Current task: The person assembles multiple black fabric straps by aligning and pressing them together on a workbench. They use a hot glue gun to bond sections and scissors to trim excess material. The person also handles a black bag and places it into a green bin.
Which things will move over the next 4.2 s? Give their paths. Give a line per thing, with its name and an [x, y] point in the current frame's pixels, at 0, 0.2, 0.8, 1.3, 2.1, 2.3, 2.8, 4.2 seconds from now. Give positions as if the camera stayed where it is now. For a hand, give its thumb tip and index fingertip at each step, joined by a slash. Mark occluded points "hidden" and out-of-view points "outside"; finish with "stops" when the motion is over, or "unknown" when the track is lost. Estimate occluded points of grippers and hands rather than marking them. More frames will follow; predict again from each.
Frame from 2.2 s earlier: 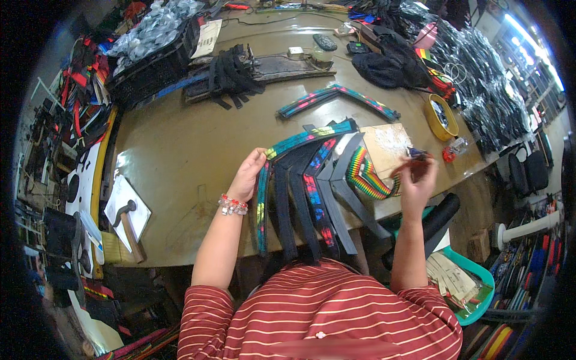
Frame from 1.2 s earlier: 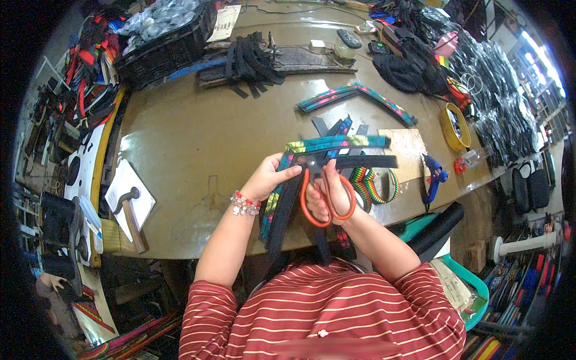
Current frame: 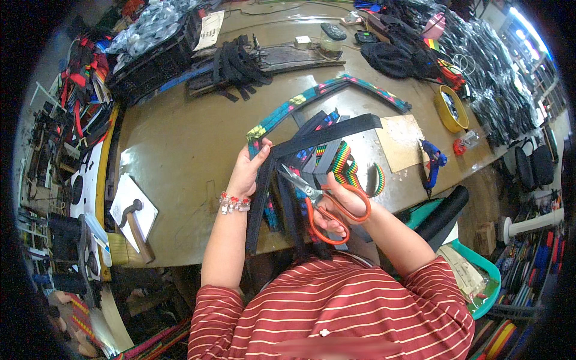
orange-handled scissors: [326, 202] [321, 200] [315, 184] [338, 177] [366, 167] stops
teal floral V-shaped strap: [257, 133] [257, 132] [271, 137] [250, 113] [320, 140] [317, 153] [308, 171] hidden
black-backed floral V-shaped strap: [273, 154] [274, 153] [277, 146] [232, 111] [425, 109] [495, 103] [321, 159] hidden
black material roll: [443, 216] [443, 216] [443, 216] [443, 216] [443, 216] [443, 216] [443, 216] [426, 225]
left hand: [267, 149]/[268, 145] [268, 149]/[268, 143] [282, 164]/[281, 150] [217, 126]/[257, 131] [313, 153]/[329, 153] [309, 160]/[325, 165] [309, 169]/[325, 176] outside
right hand: [332, 171]/[326, 227] [328, 169]/[321, 224] [310, 167]/[316, 204] [351, 176]/[355, 165] [432, 136]/[429, 133] [489, 137]/[490, 122] [336, 164]/[328, 143] [423, 227]/[438, 240]

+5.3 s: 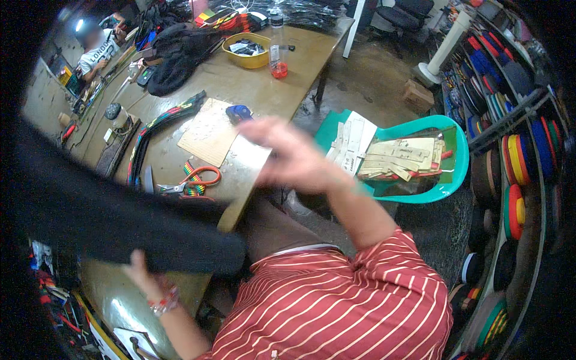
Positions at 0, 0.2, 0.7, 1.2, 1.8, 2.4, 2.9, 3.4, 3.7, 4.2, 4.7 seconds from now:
black material roll: [121, 220] [108, 298] [111, 292] [109, 286] stops
stack of paper pattern templates: [352, 144] [350, 145] [350, 141] [303, 51] [161, 240] [153, 232] [136, 234] [119, 235] stops
black cap with attached device: [167, 76] [167, 76] [167, 76] [167, 76] [167, 76] [167, 76] [167, 76] [167, 76] [176, 84] [174, 82] [167, 77]
left hand: [132, 245]/[126, 235] [96, 314]/[102, 300] [106, 306]/[110, 296] [101, 290]/[89, 287] unknown
right hand: [262, 181]/[251, 134] [347, 149]/[352, 153] [345, 158]/[349, 157] [339, 112]/[340, 95] [198, 216]/[184, 196] outside [108, 138]/[69, 225] [207, 30]/[205, 29] [209, 45]/[206, 39] [201, 44]/[203, 41] [195, 38]/[200, 35]

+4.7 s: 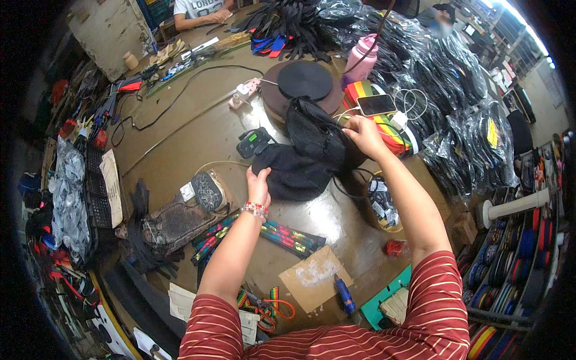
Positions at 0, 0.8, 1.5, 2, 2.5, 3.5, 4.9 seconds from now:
black cap with attached device: [290, 170] [275, 170] [325, 228] [391, 298] [436, 331] [387, 290] [398, 304]
black mesh bag: [320, 135] [335, 122] [449, 167] [500, 269] [481, 345] [415, 290] [393, 297]
left hand: [268, 168]/[260, 162] [253, 163]/[248, 150] [278, 178]/[288, 157] [364, 249]/[381, 233] [445, 314]/[450, 313] [381, 276]/[379, 261] [397, 283]/[398, 273]
right hand: [343, 132]/[350, 131] [356, 111]/[364, 108] [475, 126]/[480, 119] [552, 219]/[554, 209] [521, 316]/[525, 310] [420, 291]/[420, 294] [404, 287]/[398, 286]

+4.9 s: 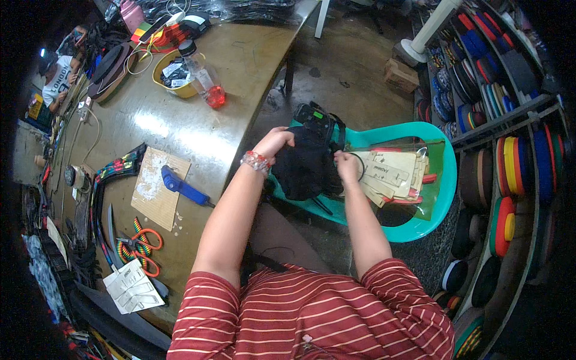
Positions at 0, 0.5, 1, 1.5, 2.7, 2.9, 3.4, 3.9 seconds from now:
black material roll: [112, 322] [112, 322] [112, 322] [112, 322] [125, 323] [129, 328] [130, 313] [131, 310]
black cap with attached device: [301, 160] [320, 163] [326, 161] [320, 155] [240, 278] stops
left hand: [293, 141]/[295, 133] [318, 145]/[320, 134] [324, 150]/[323, 137] [311, 182]/[311, 165] [138, 340]/[124, 347] [145, 349]/[134, 358] [133, 337]/[124, 335] [126, 342]/[127, 326]
right hand: [336, 150]/[333, 156] [341, 166]/[345, 156] [349, 166]/[346, 166] [347, 158]/[343, 159] [163, 294]/[156, 295] [163, 295]/[155, 293] [160, 350]/[144, 327] [148, 348]/[131, 317]

